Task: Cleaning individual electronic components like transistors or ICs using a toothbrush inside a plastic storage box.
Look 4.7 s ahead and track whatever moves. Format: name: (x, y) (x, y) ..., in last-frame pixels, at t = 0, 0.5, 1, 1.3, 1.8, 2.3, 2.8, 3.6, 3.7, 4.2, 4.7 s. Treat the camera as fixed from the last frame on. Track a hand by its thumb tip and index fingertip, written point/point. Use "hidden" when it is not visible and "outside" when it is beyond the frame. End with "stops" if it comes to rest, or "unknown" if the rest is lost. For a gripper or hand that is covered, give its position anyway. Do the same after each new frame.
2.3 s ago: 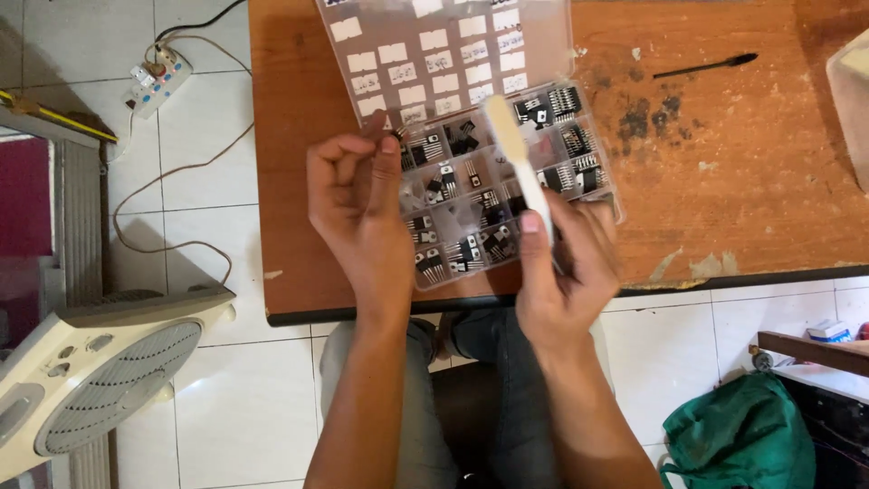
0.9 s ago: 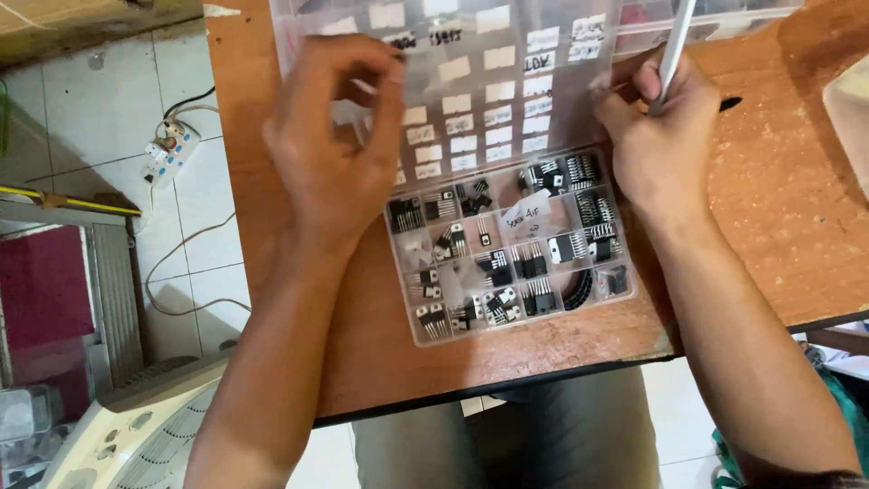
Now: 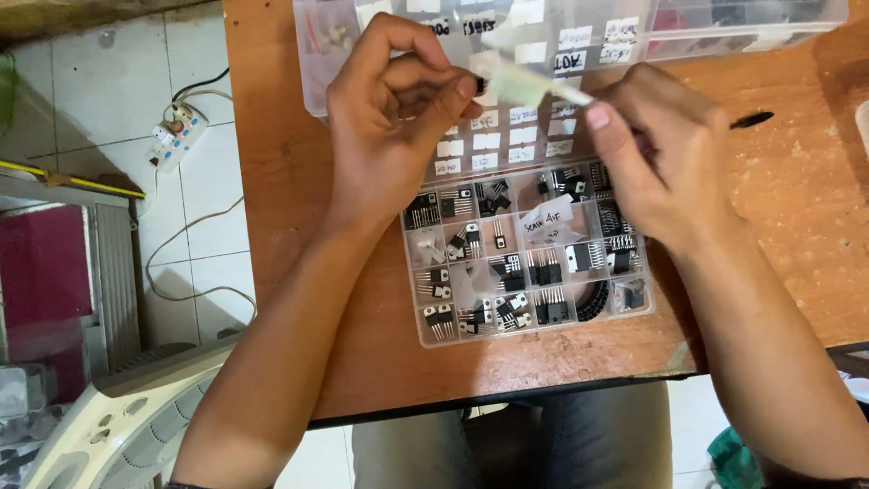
white toothbrush: (581, 99) (588, 91) (581, 139) (577, 149) (573, 142) (594, 123) (594, 128) (584, 142) (577, 135) (586, 126) (593, 117)
small black transistor: (479, 86) (477, 96) (460, 117) (469, 125) (479, 131) (485, 115) (479, 113) (486, 126) (486, 125) (485, 116) (494, 99)
left hand: (473, 81)/(440, 72) (466, 85)/(447, 89) (459, 97)/(454, 87) (463, 106)/(466, 97) (470, 116)/(477, 104) (473, 116)/(478, 105) (470, 109)/(470, 91) (482, 117)/(472, 97) (484, 113)/(470, 95) (478, 105)/(491, 107) (491, 114)/(495, 89)
right hand: (598, 107)/(602, 135) (598, 101)/(594, 102) (578, 142)/(578, 129) (574, 149)/(569, 149) (574, 142)/(571, 147) (600, 124)/(597, 133) (599, 126)/(603, 138) (585, 143)/(586, 152) (580, 134)/(579, 141) (592, 126)/(592, 134) (598, 118)/(603, 121)

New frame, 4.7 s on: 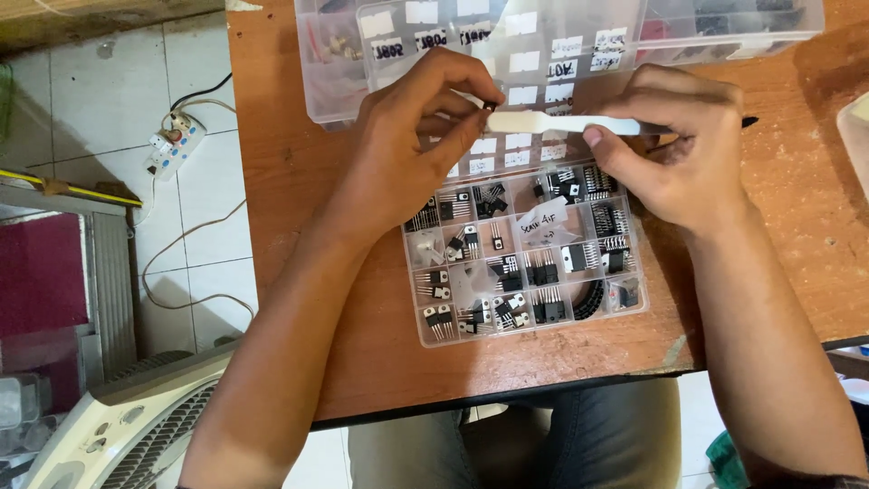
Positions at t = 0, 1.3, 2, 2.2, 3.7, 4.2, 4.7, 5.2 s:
white toothbrush: (584, 124) (580, 120) (583, 112) (577, 113) (577, 117) (600, 102) (566, 120) (590, 93)
left hand: (486, 122)/(490, 98) (497, 133)/(454, 117) (496, 115)/(444, 113) (492, 112)/(437, 111) (496, 121)/(452, 129) (493, 123)/(446, 126) stops
right hand: (589, 125)/(593, 127) (588, 128)/(581, 125) (596, 121)/(599, 119) (586, 118)/(592, 118) (575, 126)/(588, 136) (603, 115)/(622, 136) (574, 132)/(584, 152) (598, 105)/(629, 147)

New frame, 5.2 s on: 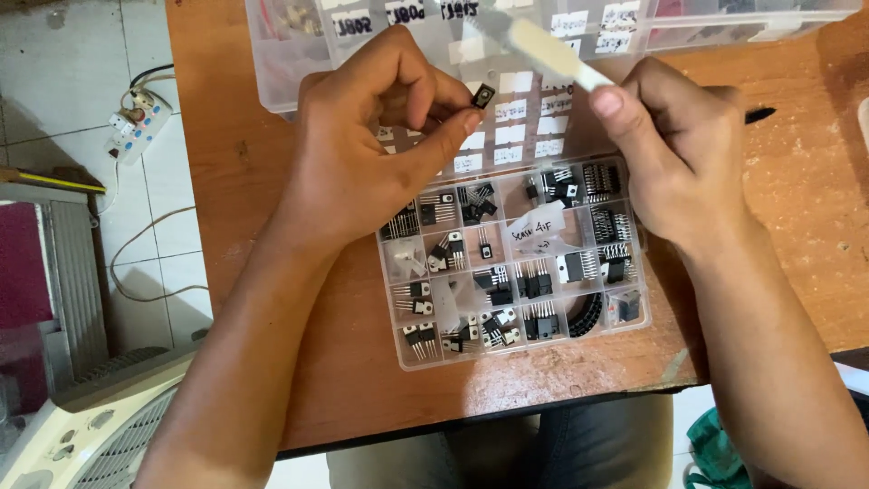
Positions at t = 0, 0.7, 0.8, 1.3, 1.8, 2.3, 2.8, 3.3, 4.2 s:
white toothbrush: (592, 80) (595, 69) (588, 79) (570, 101) (557, 130) (564, 136) (585, 108) (584, 114) (582, 117)
small black transistor: (482, 96) (474, 89) (476, 87) (458, 125) (456, 99) (453, 116) hidden hidden hidden
left hand: (477, 116)/(418, 122) (468, 109)/(411, 113) (469, 110)/(413, 114) (463, 99)/(430, 75) (446, 83)/(409, 46) (452, 92)/(414, 66) (466, 194)/(486, 187) (405, 221)/(383, 240) (394, 222)/(378, 248)
right hand: (602, 95)/(635, 145) (604, 82)/(631, 133) (592, 95)/(620, 138) (575, 112)/(609, 148) (549, 146)/(579, 159) (559, 147)/(579, 161) (578, 116)/(611, 151) (573, 120)/(611, 153) (571, 122)/(611, 154)

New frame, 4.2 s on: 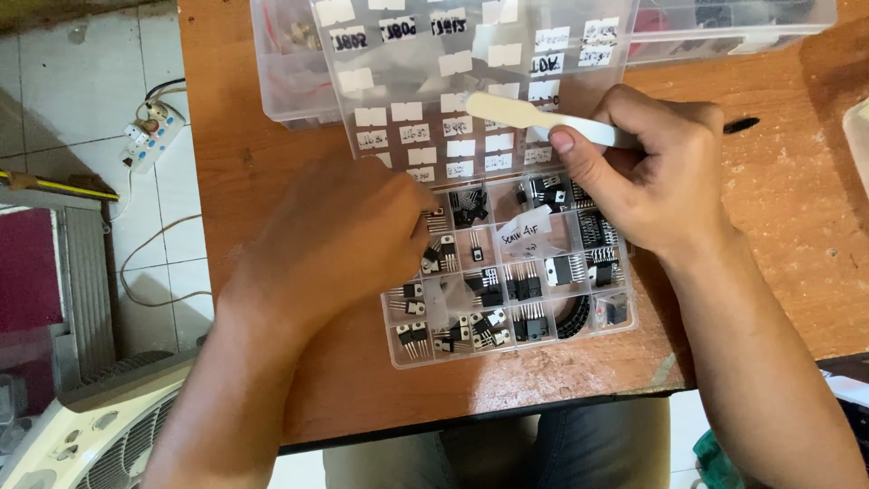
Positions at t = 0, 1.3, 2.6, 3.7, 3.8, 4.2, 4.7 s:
white toothbrush: (568, 126) (573, 136) (561, 173) (561, 175) (563, 173) (568, 164) (570, 155)
black three-legged transistor: (437, 220) hidden hidden hidden hidden (411, 167) (414, 144)
left hand: (389, 224)/(374, 249) (437, 215)/(425, 232) (402, 221)/(395, 247) (399, 218)/(382, 243) (402, 216)/(382, 239) (410, 169)/(415, 173) (406, 131)/(413, 142)
right hand: (557, 131)/(596, 161) (565, 159)/(586, 152) (551, 178)/(544, 168) (555, 179)/(550, 172) (557, 177)/(551, 168) (557, 170)/(555, 162) (545, 167)/(550, 153)

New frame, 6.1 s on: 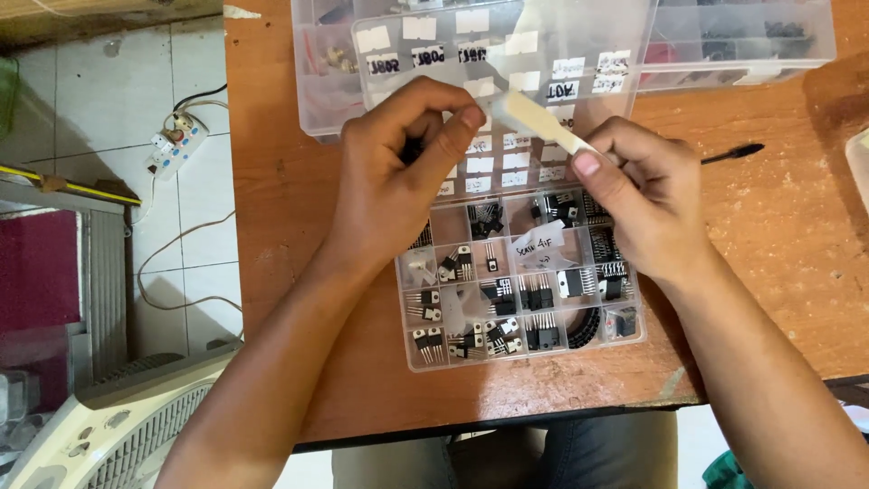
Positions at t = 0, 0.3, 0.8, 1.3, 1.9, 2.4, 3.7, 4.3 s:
white toothbrush: (577, 147) (605, 134) (588, 155) (585, 145) (582, 149) (591, 133) stops
black three-legged transistor: (478, 117) (519, 172) (547, 183) (520, 163) (496, 145) (497, 139) (506, 145) (508, 144)
left hand: (476, 117)/(477, 124) (514, 177)/(515, 180) (542, 192)/(542, 182) (515, 171)/(511, 180) (497, 157)/(470, 179) (493, 155)/(480, 180) (500, 158)/(481, 180) (505, 156)/(487, 180)
right hand: (578, 164)/(582, 187) (575, 176)/(583, 164) (550, 208)/(557, 198) (587, 182)/(566, 174) (581, 157)/(572, 156) (586, 141)/(581, 142) (581, 139)/(582, 148) (594, 139)/(595, 155)

